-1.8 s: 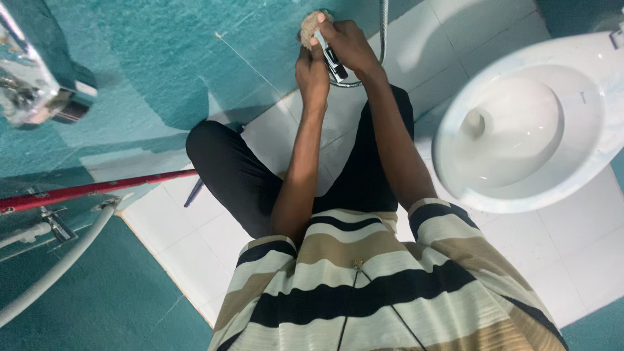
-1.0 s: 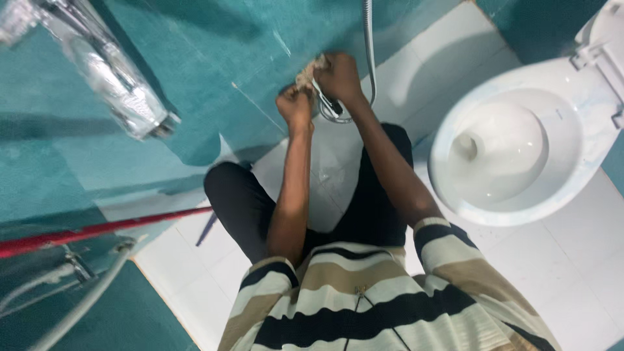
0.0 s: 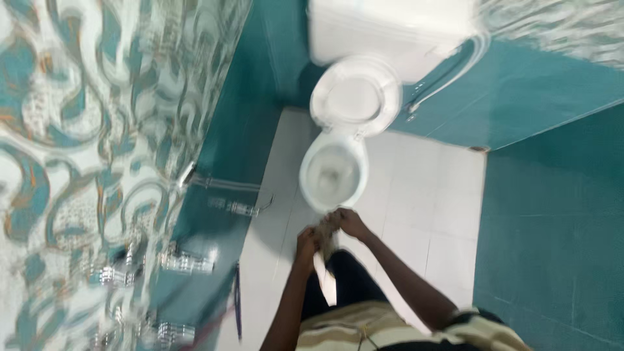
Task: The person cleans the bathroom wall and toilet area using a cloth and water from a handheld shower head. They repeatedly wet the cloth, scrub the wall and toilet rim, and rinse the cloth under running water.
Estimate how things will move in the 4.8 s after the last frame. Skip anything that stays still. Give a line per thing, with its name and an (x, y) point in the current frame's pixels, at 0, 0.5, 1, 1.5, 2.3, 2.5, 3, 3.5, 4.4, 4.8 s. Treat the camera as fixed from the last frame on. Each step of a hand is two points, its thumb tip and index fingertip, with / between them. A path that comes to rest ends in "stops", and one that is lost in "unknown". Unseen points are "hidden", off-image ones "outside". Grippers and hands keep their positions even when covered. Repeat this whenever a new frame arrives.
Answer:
brown cleaning cloth: (328, 232) (424, 232) (510, 202) (499, 147) (490, 106) (472, 104) (423, 106) (412, 113) stops
left hand: (317, 236)/(320, 230) (414, 230)/(417, 225) (503, 202)/(501, 199) (499, 145)/(487, 141) (491, 107)/(483, 103) (467, 104)/(463, 98) (415, 108)/(412, 101) (410, 112)/(408, 109) (407, 116)/(410, 112) (411, 112)/(412, 113)
right hand: (328, 216)/(330, 219) (440, 234)/(433, 225) (517, 214)/(512, 209) (503, 150)/(500, 149) (497, 114)/(490, 109) (477, 111)/(473, 105) (428, 107)/(426, 106) (417, 110)/(412, 109) (415, 113)/(415, 106) (415, 116)/(414, 112)

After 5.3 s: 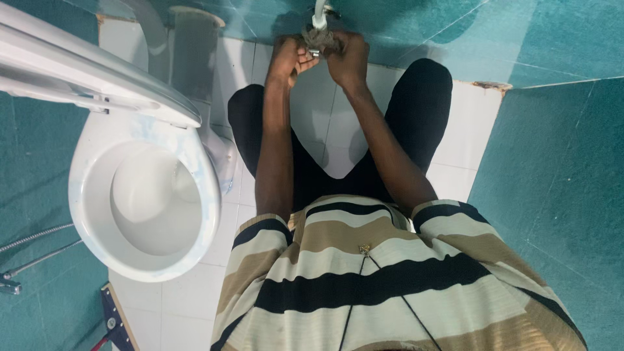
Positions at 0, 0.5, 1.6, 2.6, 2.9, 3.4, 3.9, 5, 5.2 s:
brown cleaning cloth: (320, 41) (323, 36) (314, 46) (343, 237) hidden hidden hidden outside outside
left hand: (295, 36)/(302, 48) (306, 37)/(307, 43) (308, 55)/(312, 43) (306, 230)/(331, 211) unknown
right hand: (327, 48)/(323, 40) (328, 41)/(326, 45) (327, 57)/(318, 47) (363, 236)/(357, 233) unknown

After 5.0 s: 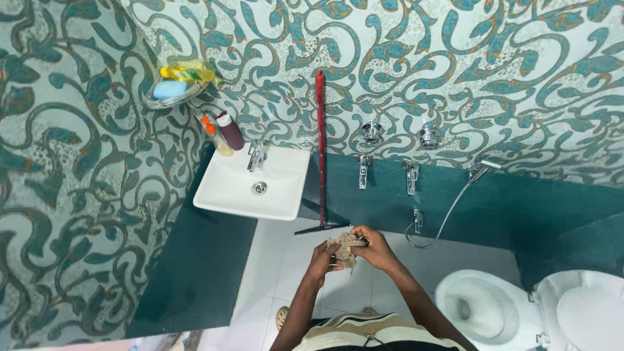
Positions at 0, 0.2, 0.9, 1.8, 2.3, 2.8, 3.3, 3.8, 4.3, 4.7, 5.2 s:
brown cleaning cloth: (346, 249) (316, 240) (269, 197) (227, 187) (252, 197) (254, 200) (251, 200) (248, 200) (235, 180) (238, 145) (237, 137)
left hand: (336, 245)/(341, 245) (308, 237)/(310, 232) (268, 207)/(270, 192) (227, 190)/(229, 187) (247, 203)/(250, 197) (251, 201)/(254, 195) (249, 203)/(250, 197) (247, 204)/(248, 195) (227, 181)/(230, 174) (228, 147)/(228, 138) (231, 138)/(232, 130)
right hand: (349, 249)/(351, 236) (318, 244)/(323, 231) (271, 197)/(277, 182) (228, 186)/(233, 175) (249, 196)/(255, 190) (256, 195)/(259, 190) (252, 198)/(257, 192) (247, 197)/(253, 191) (234, 175)/(243, 173) (236, 144)/(247, 141) (239, 142)/(241, 135)

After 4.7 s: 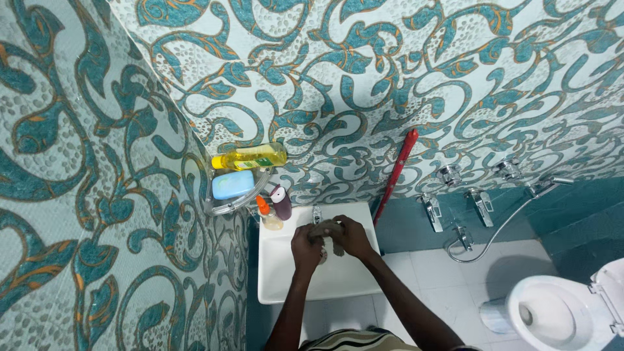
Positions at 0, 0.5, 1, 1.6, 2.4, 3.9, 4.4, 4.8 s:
brown cleaning cloth: (329, 231) (319, 219) (317, 220) (316, 213) (314, 226) (314, 205) (323, 226) (312, 209)
left hand: (317, 237)/(314, 225) (315, 224)/(310, 212) (314, 228)/(313, 210) (315, 220)/(310, 204) (312, 229)/(311, 221) (309, 207)/(311, 200) (310, 209)/(312, 209) (308, 209)/(311, 206)
right hand: (328, 232)/(334, 222) (321, 224)/(319, 214) (318, 228)/(317, 212) (317, 215)/(315, 202) (317, 229)/(311, 218) (317, 201)/(316, 200) (315, 205)/(313, 205) (318, 211)/(321, 211)

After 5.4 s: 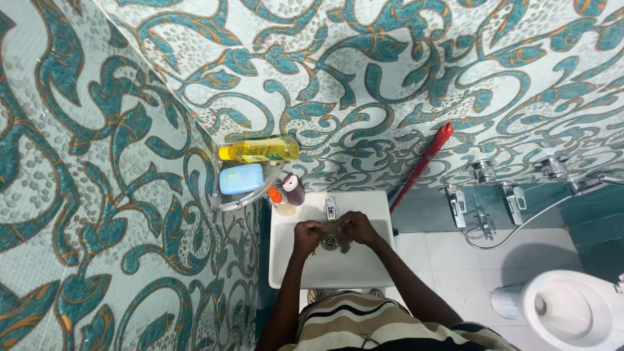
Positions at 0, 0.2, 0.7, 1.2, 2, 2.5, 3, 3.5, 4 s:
brown cleaning cloth: (332, 232) (336, 214) (337, 220) (333, 226) (331, 236) (332, 198) (334, 200) (337, 217) (340, 215)
left hand: (320, 230)/(323, 223) (318, 213)/(319, 203) (324, 210)/(327, 209) (327, 226)/(330, 219) (324, 230)/(324, 227) (328, 198)/(325, 191) (326, 201)/(320, 204) (326, 200)/(326, 201) (319, 203)/(322, 201)
right hand: (341, 226)/(338, 221) (338, 210)/(339, 200) (338, 207)/(333, 208) (338, 226)/(336, 223) (342, 231)/(337, 226) (337, 203)/(337, 194) (335, 205)/(336, 199) (339, 213)/(336, 211) (341, 203)/(337, 198)

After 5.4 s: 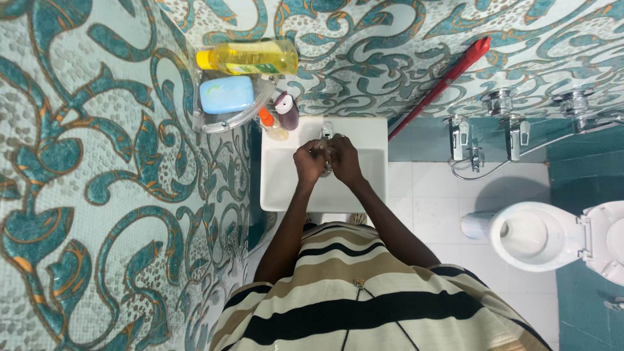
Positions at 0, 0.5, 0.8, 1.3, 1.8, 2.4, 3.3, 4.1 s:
brown cleaning cloth: (326, 151) (335, 149) (332, 150) (328, 162) (396, 179) (522, 140) (523, 92) (520, 98)
left hand: (321, 147)/(321, 142) (317, 142)/(313, 136) (319, 136)/(322, 130) (318, 161)/(320, 157) (385, 179)/(382, 174) (506, 139)/(498, 134) (500, 95)/(504, 97) (505, 96)/(508, 95)
right hand: (334, 154)/(329, 144) (335, 140)/(341, 133) (331, 135)/(328, 138) (337, 168)/(338, 159) (403, 186)/(406, 176) (527, 150)/(536, 138) (533, 92)/(539, 89) (537, 86)/(536, 92)

